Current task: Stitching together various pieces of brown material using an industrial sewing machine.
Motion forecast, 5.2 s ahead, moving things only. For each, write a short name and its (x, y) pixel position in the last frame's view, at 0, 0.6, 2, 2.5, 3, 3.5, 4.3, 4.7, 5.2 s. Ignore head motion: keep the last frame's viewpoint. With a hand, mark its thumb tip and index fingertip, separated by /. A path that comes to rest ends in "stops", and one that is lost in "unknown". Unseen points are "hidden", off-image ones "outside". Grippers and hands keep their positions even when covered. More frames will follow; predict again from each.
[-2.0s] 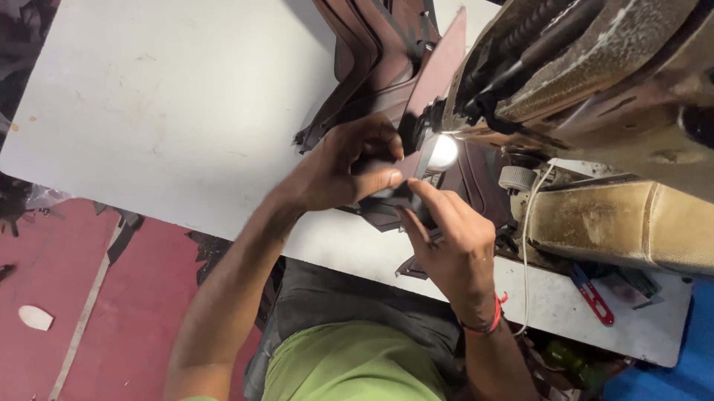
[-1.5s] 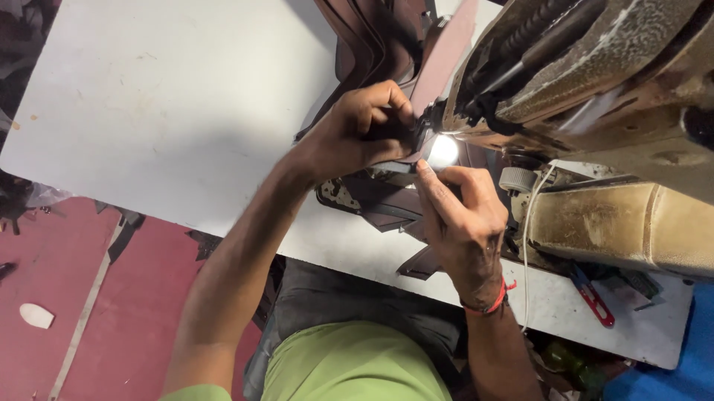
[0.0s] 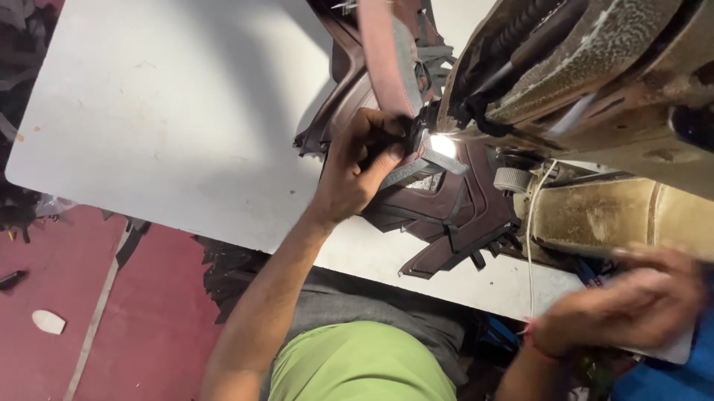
brown V-shaped material piece: (396, 106) (392, 119) (413, 95) (413, 78) (405, 61) (397, 40) hidden hidden hidden
brown V-shaped material piece: (482, 212) (482, 212) (471, 216) (447, 245) (403, 236) (393, 208) (396, 183) (398, 162) (402, 130)
left hand: (400, 148)/(394, 136) (399, 142)/(396, 128) (383, 190)/(374, 163) (393, 162)/(390, 141) (390, 169)/(379, 171) (392, 150)/(388, 134) (383, 215)/(380, 185) (385, 190)/(384, 162) (394, 157)/(394, 127)
right hand: (658, 276)/(652, 260) (413, 177)/(422, 146) (471, 181)/(495, 155) (457, 268)/(451, 244) (413, 210)/(423, 174) (406, 179)/(420, 144) (409, 172)/(417, 146) (388, 211)/(409, 166) (407, 186)/(403, 168)

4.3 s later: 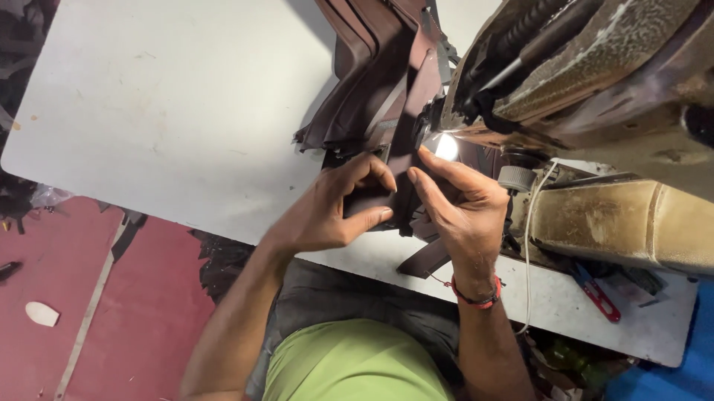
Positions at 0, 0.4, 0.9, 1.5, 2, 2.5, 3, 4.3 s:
brown V-shaped material piece: (402, 184) (403, 164) (408, 132) (389, 110) (414, 115) (405, 118) (410, 121) (409, 110)
brown V-shaped material piece: hidden hidden hidden (470, 211) (470, 211) (470, 211) hidden (459, 221)
left hand: (388, 216)/(386, 185) (390, 190)/(390, 162) (400, 158)/(401, 128) (401, 144)/(389, 124) (401, 138)/(411, 112) (402, 152)/(405, 137) (407, 135)/(402, 123) (386, 198)/(374, 175)
right hand: (415, 174)/(423, 147) (393, 211)/(416, 167) (413, 187)/(410, 169) (486, 176)/(490, 160) (647, 275)/(708, 303) (665, 273)/outside (434, 188)/(443, 159) (467, 176)/(479, 163)

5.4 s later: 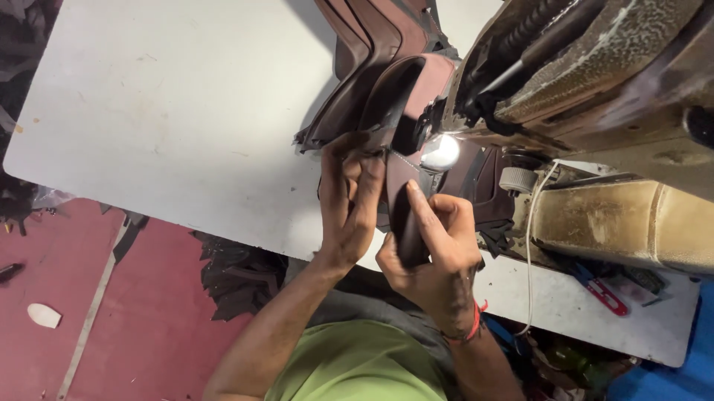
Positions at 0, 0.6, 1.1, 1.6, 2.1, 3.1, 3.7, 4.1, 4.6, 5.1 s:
brown V-shaped material piece: (424, 84) (423, 63) (423, 63) (423, 63) hidden hidden hidden hidden hidden hidden
brown V-shaped material piece: (407, 217) (388, 234) (392, 205) (391, 194) (401, 173) (416, 121) (392, 108) (405, 112) (406, 115) (401, 122)
left hand: (374, 164)/(363, 137) (400, 150)/(398, 136) (389, 230)/(385, 189) (384, 231)/(381, 201) (385, 200)/(385, 177) (395, 145)/(405, 119) (404, 148)/(398, 123) (406, 148)/(406, 134) (407, 148)/(403, 136) (406, 155)/(402, 138)
right hand: (393, 236)/(416, 184) (412, 195)/(429, 155) (414, 176)/(424, 148) (412, 178)/(422, 150) (392, 221)/(419, 175) (430, 178)/(422, 153) (696, 302)/(710, 310) (656, 271)/outside (529, 226)/(536, 212) (416, 176)/(428, 151)

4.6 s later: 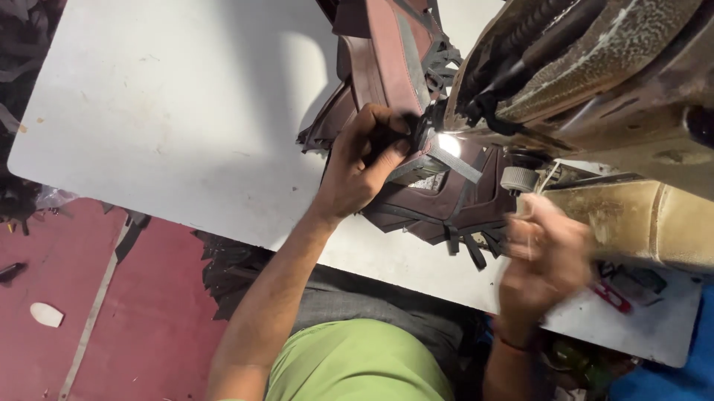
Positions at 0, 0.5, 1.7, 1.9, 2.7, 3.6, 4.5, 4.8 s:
brown V-shaped material piece: (402, 111) (395, 118) (406, 102) (410, 96) (405, 74) (294, 72) stops
brown V-shaped material piece: (469, 206) hidden (441, 207) (442, 212) (392, 215) (390, 205) (400, 174) (402, 159)
left hand: (403, 145)/(399, 133) (402, 151)/(398, 135) (383, 190)/(374, 167) (386, 178)/(378, 157) (384, 159)/(377, 138) (386, 219)/(377, 156) (387, 199)/(386, 171) (390, 177)/(392, 151)
right hand: (526, 221)/(532, 207) (413, 172)/(424, 147) (442, 165)/(466, 138) (470, 174)/(487, 151) (389, 200)/(400, 172) (407, 178)/(417, 148) (393, 224)/(413, 176) (407, 210)/(404, 187)

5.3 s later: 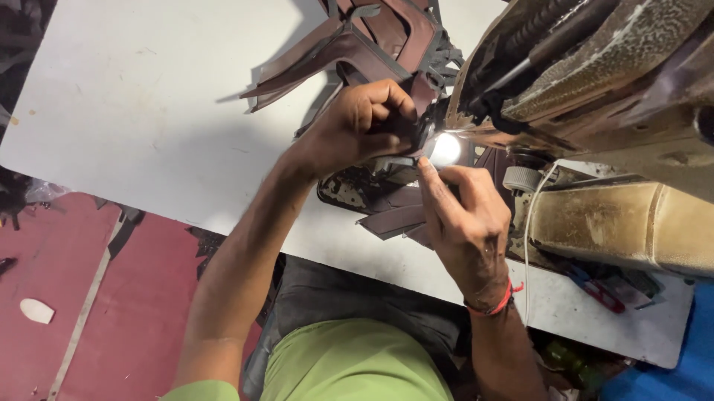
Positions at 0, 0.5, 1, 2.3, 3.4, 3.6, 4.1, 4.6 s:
brown V-shaped material piece: (418, 128) (393, 118) (415, 120) (410, 139) (429, 113) (441, 91) (444, 73) (440, 65)
brown V-shaped material piece: hidden (480, 205) (480, 205) hidden (469, 209) (470, 215) (421, 220) (414, 207)
left hand: (403, 143)/(409, 121) (409, 149)/(404, 136) (412, 148)/(418, 128) (406, 169)/(403, 153) (401, 193)/(389, 162) (400, 186)/(388, 156) (407, 161)/(406, 141) (407, 160)/(393, 133)
right hand: (428, 183)/(421, 158) (692, 283)/(681, 273) (658, 277)/(713, 299) (422, 174)/(432, 152) (491, 168)/(526, 168) (498, 174)/(527, 177) (396, 225)/(432, 206) (399, 200)/(421, 171)

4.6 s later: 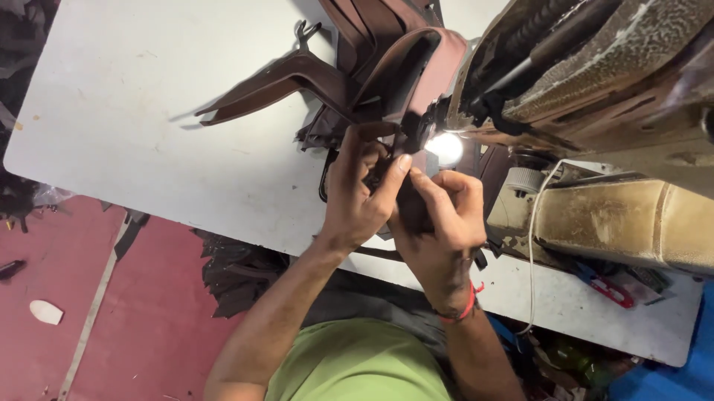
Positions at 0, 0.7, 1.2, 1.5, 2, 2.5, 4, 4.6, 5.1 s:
brown V-shaped material piece: (437, 61) (406, 64) (406, 64) (406, 64) hidden hidden hidden hidden hidden
brown V-shaped material piece: (413, 206) (398, 201) (400, 197) (405, 181) (415, 162) (421, 127) (409, 119) (408, 126) (408, 133)
left hand: (405, 158)/(391, 131) (394, 199)/(378, 142) (386, 234)/(384, 200) (389, 216)/(389, 191) (400, 180)/(400, 152) (397, 147)/(404, 121) (408, 156)/(404, 142) (410, 151)/(404, 133) (400, 207)/(382, 166)
right hand: (397, 199)/(419, 170) (415, 179)/(426, 148) (416, 175)/(425, 150) (418, 182)/(429, 152) (409, 209)/(414, 184) (423, 184)/(418, 161) outside/(706, 300) (423, 180)/(433, 148) (421, 174)/(431, 148)

